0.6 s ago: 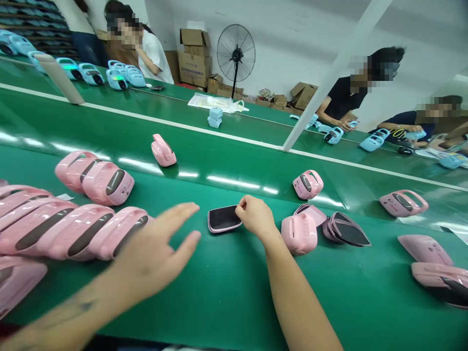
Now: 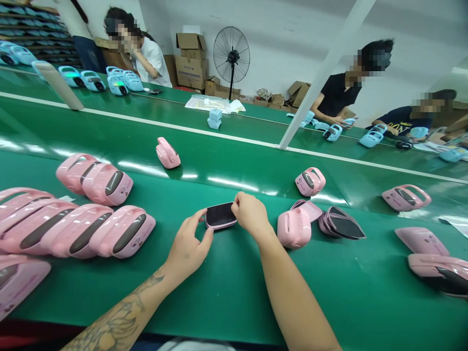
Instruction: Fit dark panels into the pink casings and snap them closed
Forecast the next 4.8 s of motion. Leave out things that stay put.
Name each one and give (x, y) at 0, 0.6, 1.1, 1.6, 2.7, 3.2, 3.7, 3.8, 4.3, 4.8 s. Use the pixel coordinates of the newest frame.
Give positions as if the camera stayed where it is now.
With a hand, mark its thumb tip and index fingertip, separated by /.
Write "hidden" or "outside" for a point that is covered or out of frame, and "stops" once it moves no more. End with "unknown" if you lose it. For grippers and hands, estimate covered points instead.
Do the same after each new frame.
pink casing with handle: (167, 154) (167, 154) (167, 154) (167, 154) (167, 154) (204, 152) (214, 153) (213, 157) (211, 168) (214, 166)
dark panel with pink rim: (221, 214) (223, 212) (217, 212) (214, 212) (224, 182) (260, 173) (259, 178) (251, 179) (232, 186) (235, 183)
left hand: (209, 225)/(207, 210) (212, 223)/(210, 207) (209, 221)/(206, 202) (208, 221)/(205, 206) (217, 177)/(215, 185) (223, 166)/(206, 153) (218, 160)/(215, 158) (215, 162)/(216, 160) (221, 180)/(226, 169) (228, 181)/(220, 163)
right hand: (238, 203)/(235, 205) (236, 205)/(238, 210) (227, 202)/(226, 194) (213, 202)/(206, 202) (245, 177)/(230, 171) (282, 173)/(253, 164) (271, 174)/(254, 167) (262, 174)/(251, 168) (233, 181)/(234, 172) (237, 179)/(230, 171)

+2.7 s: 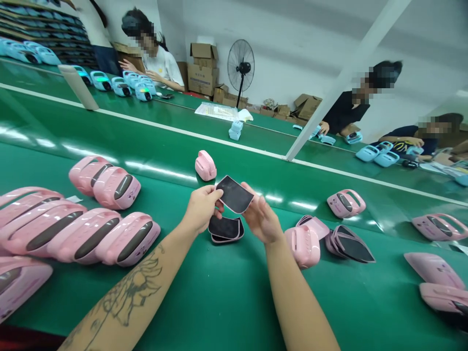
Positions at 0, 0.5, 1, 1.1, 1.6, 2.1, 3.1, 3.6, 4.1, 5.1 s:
pink casing with handle: (205, 166) (218, 162) (228, 164) (228, 169) (231, 184) (234, 183) (223, 195) (223, 196) (226, 202) (205, 189)
dark panel with pink rim: (235, 194) (271, 187) (268, 191) (260, 192) (242, 198) (246, 195) hidden hidden hidden hidden
left hand: (228, 188)/(225, 195) (233, 176)/(216, 162) (229, 170)/(224, 166) (226, 172)/(226, 169) (233, 192)/(237, 180) (240, 194)/(232, 173) (238, 200)/(239, 184) (245, 202)/(245, 192) (244, 205)/(244, 193) (245, 211)/(237, 180)
right hand: (258, 191)/(241, 182) (294, 188)/(263, 177) (282, 188)/(264, 179) (273, 188)/(261, 180) (245, 194)/(243, 183) (249, 192)/(240, 182) (223, 233)/(244, 181) (224, 235)/(243, 183) (229, 235)/(244, 184) (224, 237)/(244, 186)

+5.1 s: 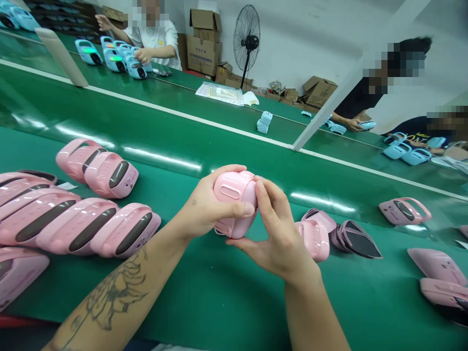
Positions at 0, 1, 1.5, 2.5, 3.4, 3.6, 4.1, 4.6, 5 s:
pink casing with handle: (235, 203) (234, 225) (219, 271) (215, 266) (205, 287) (208, 289) (211, 289) (220, 283) (220, 275)
left hand: (257, 209)/(246, 171) (228, 259)/(226, 196) (206, 289)/(219, 248) (172, 256)/(205, 246) (170, 247)/(195, 260) (167, 264)/(189, 267) (200, 325)/(198, 259) (196, 318)/(202, 262) (188, 295)/(189, 250)
right hand: (230, 235)/(259, 181) (258, 231)/(242, 209) (230, 290)/(230, 256) (254, 270)/(232, 244) (195, 329)/(225, 265) (202, 330)/(231, 265) (229, 314)/(230, 260) (250, 276)/(231, 267) (239, 284)/(233, 262)

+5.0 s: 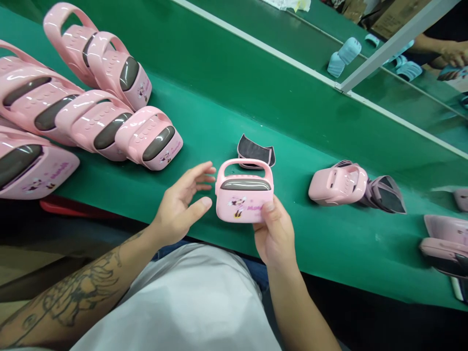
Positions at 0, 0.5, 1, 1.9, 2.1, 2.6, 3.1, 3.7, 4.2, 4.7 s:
pink casing with handle: (244, 193) (228, 212) (219, 208) (218, 203) (220, 202) (239, 190) (247, 182) (301, 98) (345, 82) (345, 82)
dark panel with pink rim: (254, 150) (254, 150) (254, 150) (254, 150) (254, 150) (254, 150) (254, 150) (254, 150) (254, 147) (253, 136)
left hand: (214, 201)/(214, 164) (232, 232)/(239, 184) (231, 234)/(232, 195) (228, 238)/(233, 187) (233, 233)/(235, 192) (232, 230)/(228, 158) (239, 227)/(240, 165) (234, 156)/(238, 132) (241, 143)/(239, 135) (239, 120)/(231, 123)
right hand: (267, 199)/(256, 186) (238, 231)/(242, 189) (220, 227)/(236, 185) (231, 233)/(242, 186) (231, 229)/(242, 185) (275, 200)/(268, 176) (251, 227)/(279, 176) (300, 99)/(308, 104) (288, 140)/(282, 143) (289, 133)/(269, 139)

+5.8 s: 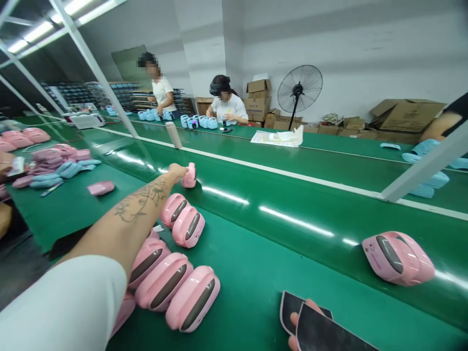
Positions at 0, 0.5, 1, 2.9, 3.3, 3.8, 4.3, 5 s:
pink casing with handle: hidden (207, 177) hidden (316, 329) (305, 341) (305, 348) (305, 342) (306, 348)

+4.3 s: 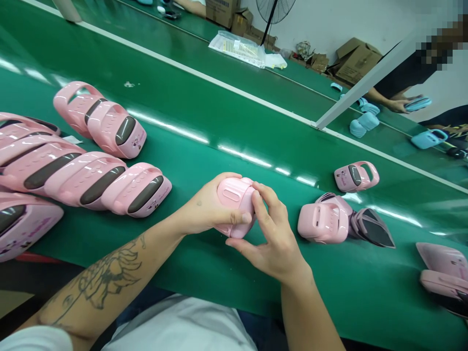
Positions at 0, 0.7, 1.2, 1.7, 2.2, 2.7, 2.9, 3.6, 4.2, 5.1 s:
pink casing with handle: (235, 206) (234, 208) (235, 210) (234, 211) (234, 211) (231, 199) (247, 195) (251, 196) (262, 196) (243, 198)
left hand: (252, 217)/(242, 180) (253, 214)/(244, 183) (253, 221)/(246, 184) (248, 216)/(246, 184) (249, 207)/(245, 190) (233, 245)/(227, 154) (238, 233)/(238, 158) (240, 203)/(244, 167) (242, 206)/(244, 168) (201, 161)/(231, 181)
right hand: (227, 237)/(253, 190) (221, 242)/(253, 192) (223, 243)/(252, 196) (220, 255)/(256, 193) (222, 246)/(254, 189) (267, 214)/(240, 188) (274, 210)/(250, 185) (257, 219)/(260, 188) (258, 224)/(270, 182) (283, 209)/(259, 180)

